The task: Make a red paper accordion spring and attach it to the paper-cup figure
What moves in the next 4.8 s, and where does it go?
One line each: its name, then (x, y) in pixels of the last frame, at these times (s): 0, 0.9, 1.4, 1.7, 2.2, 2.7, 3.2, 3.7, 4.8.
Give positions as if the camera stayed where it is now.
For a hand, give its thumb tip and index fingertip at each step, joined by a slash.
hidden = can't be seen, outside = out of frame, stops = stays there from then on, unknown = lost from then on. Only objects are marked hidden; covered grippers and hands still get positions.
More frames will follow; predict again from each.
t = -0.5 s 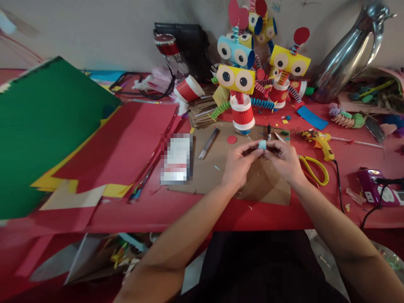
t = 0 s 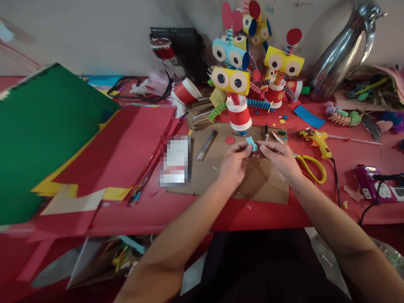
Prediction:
light blue folded paper spring: (253, 145) (260, 151) (260, 144) (259, 145) (255, 142) stops
yellow hot glue gun: (318, 139) (318, 139) (318, 139) (318, 139) (318, 138) (327, 126) (306, 150) (295, 155) (300, 153)
left hand: (255, 146)/(250, 145) (259, 152)/(260, 144) (262, 149)/(262, 141) (262, 149)/(259, 142) (256, 148)/(253, 143) (254, 146)/(252, 133) (255, 146)/(251, 137) (257, 148)/(251, 142) (258, 148)/(256, 131)
right hand: (256, 147)/(251, 146) (264, 150)/(258, 148) (264, 149)/(260, 147) (261, 150)/(256, 148) (318, 146)/(323, 146) (311, 149)/(321, 140) (298, 168)/(301, 152) (291, 171)/(297, 167) (298, 169)/(303, 169)

